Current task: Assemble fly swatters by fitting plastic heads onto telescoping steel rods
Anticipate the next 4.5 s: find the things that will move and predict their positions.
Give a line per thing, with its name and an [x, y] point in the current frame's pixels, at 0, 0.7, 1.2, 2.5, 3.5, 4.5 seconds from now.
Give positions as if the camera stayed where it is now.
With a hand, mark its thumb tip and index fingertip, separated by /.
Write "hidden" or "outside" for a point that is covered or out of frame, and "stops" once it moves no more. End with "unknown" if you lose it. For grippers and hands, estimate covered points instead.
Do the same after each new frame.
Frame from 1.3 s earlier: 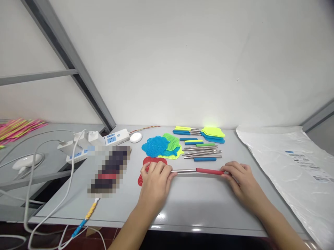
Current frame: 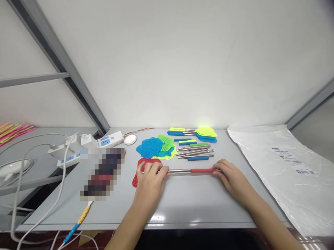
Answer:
telescoping steel rod: [180, 170] [179, 172] [176, 176] [179, 174] [183, 175] [173, 168]
red handle grip: [204, 170] [202, 171] [195, 176] [202, 172] [207, 170] [193, 180]
left hand: [167, 172]/[168, 172] [166, 173]/[170, 173] [172, 176]/[175, 175] [171, 176]/[169, 179] [171, 177]/[170, 185] [166, 161]/[167, 167]
right hand: [216, 171]/[213, 171] [215, 171]/[212, 173] [209, 176]/[208, 178] [215, 171]/[212, 172] [222, 168]/[220, 174] [200, 186]/[198, 190]

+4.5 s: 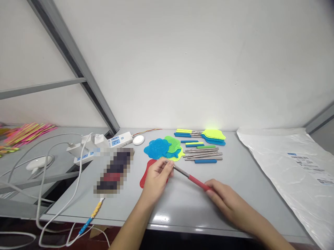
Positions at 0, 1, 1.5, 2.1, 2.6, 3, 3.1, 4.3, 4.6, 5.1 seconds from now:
telescoping steel rod: [180, 170] [190, 162] [226, 152] [219, 158] [211, 164] [217, 166] [218, 167] [193, 184] stops
red handle grip: [200, 183] [197, 180] [214, 175] [203, 177] [199, 183] [195, 179] [195, 179] [180, 174] [181, 174] [183, 179]
left hand: [173, 162]/[175, 169] [189, 150]/[193, 161] [205, 174]/[205, 182] [196, 187]/[189, 202] [195, 192]/[199, 206] [186, 186]/[185, 199] [185, 185]/[184, 198] [163, 158]/[172, 166] [164, 160]/[174, 167] [167, 166]/[176, 173]
right hand: [208, 189]/[205, 194] [196, 180]/[197, 193] [221, 155]/[220, 163] [213, 161]/[211, 166] [207, 167]/[204, 170] [207, 169]/[204, 169] [207, 170]/[204, 170] [195, 189]/[197, 197] stops

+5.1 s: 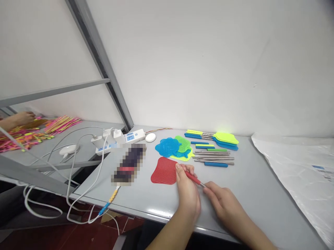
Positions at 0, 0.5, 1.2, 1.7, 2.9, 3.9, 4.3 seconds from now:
red fly swatter head: [164, 171] [164, 171] [164, 171] [164, 171] [196, 188] [221, 183] [222, 183]
telescoping steel rod: [204, 186] [215, 185] [209, 183] [190, 184] [185, 173] [197, 184] [198, 183]
red handle grip: [193, 178] [197, 177] [192, 181] [179, 184] hidden [170, 181] [171, 184]
left hand: [178, 164]/[186, 172] [187, 171]/[189, 166] [185, 180]/[181, 190] [176, 186]/[176, 190] [176, 181]/[175, 187] [186, 185]/[189, 183] [187, 186]/[189, 184]
right hand: [205, 187]/[208, 199] [216, 187]/[215, 196] [213, 185]/[217, 191] [191, 186]/[199, 194] [200, 216]/[188, 203] [211, 187]/[214, 177] [211, 187]/[215, 175]

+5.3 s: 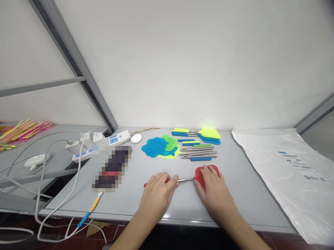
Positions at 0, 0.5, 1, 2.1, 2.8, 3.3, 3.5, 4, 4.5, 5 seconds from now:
red fly swatter head: [207, 176] [207, 176] [207, 176] [207, 176] [207, 176] [211, 174] [215, 173] [217, 177] [218, 178] [222, 167]
telescoping steel rod: [185, 180] [185, 179] [186, 180] [186, 179] [186, 179] [191, 177] [192, 176] [191, 179] [192, 177] [194, 170]
red handle grip: [159, 183] [159, 183] [159, 183] [160, 182] [161, 181] [165, 177] [166, 176] [164, 181] [166, 178] [167, 171]
left hand: [175, 183]/[178, 180] [175, 183]/[178, 180] [175, 182]/[178, 180] [177, 182]/[179, 179] [177, 182]/[179, 179] [180, 178]/[183, 176] [181, 178]/[185, 176] [181, 180]/[184, 177] [184, 177]/[185, 177] [186, 171]/[186, 172]

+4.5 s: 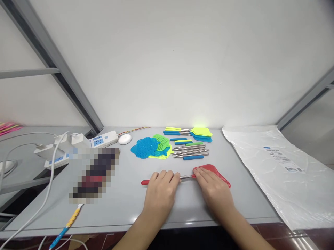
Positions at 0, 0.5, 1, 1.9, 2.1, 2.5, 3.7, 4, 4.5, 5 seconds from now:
red fly swatter head: [211, 176] [215, 165] [183, 129] [150, 151] [150, 153] [151, 152] [152, 171] [152, 174] [149, 172] [149, 172]
telescoping steel rod: [185, 177] [187, 170] [183, 157] [176, 169] [177, 170] [178, 170] [179, 172] [177, 176] [174, 170] [174, 170]
red handle grip: [158, 181] [159, 173] [183, 180] [192, 181] [193, 182] [194, 181] [200, 176] [196, 177] [194, 170] [194, 170]
left hand: [177, 178]/[178, 178] [179, 172]/[179, 173] [183, 162]/[189, 162] [160, 157]/[165, 155] [160, 158]/[166, 157] [168, 160]/[176, 160] [135, 170]/[135, 160] [159, 178]/[159, 166] [159, 179]/[153, 162] [150, 190]/[133, 168]
right hand: [206, 180]/[194, 171] [207, 173]/[195, 167] [187, 187]/[182, 179] [191, 181]/[186, 181] [190, 181]/[186, 184] [190, 180]/[185, 180] [199, 176]/[196, 177] [196, 178]/[192, 178] [203, 179]/[205, 160] [201, 185]/[209, 161]

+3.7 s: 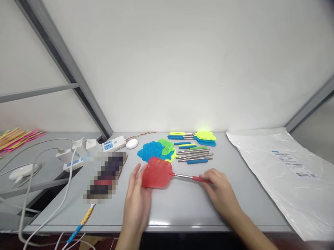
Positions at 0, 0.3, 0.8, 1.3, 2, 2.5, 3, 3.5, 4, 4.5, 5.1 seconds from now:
red handle grip: [204, 180] [200, 181] [198, 174] [198, 174] [198, 174] [207, 179] [210, 181] [212, 182] [214, 181] stops
left hand: [142, 172]/[141, 163] [164, 180]/[164, 169] [164, 182]/[159, 166] [156, 192]/[140, 170] [171, 181]/[172, 172] [179, 178]/[180, 178] stops
right hand: [203, 180]/[200, 180] [200, 182]/[196, 181] [207, 183]/[209, 164] [205, 189]/[214, 166] [196, 180]/[196, 169] [187, 177]/[188, 179] [191, 180]/[193, 182] [193, 178]/[195, 181] [195, 178]/[196, 181] stops

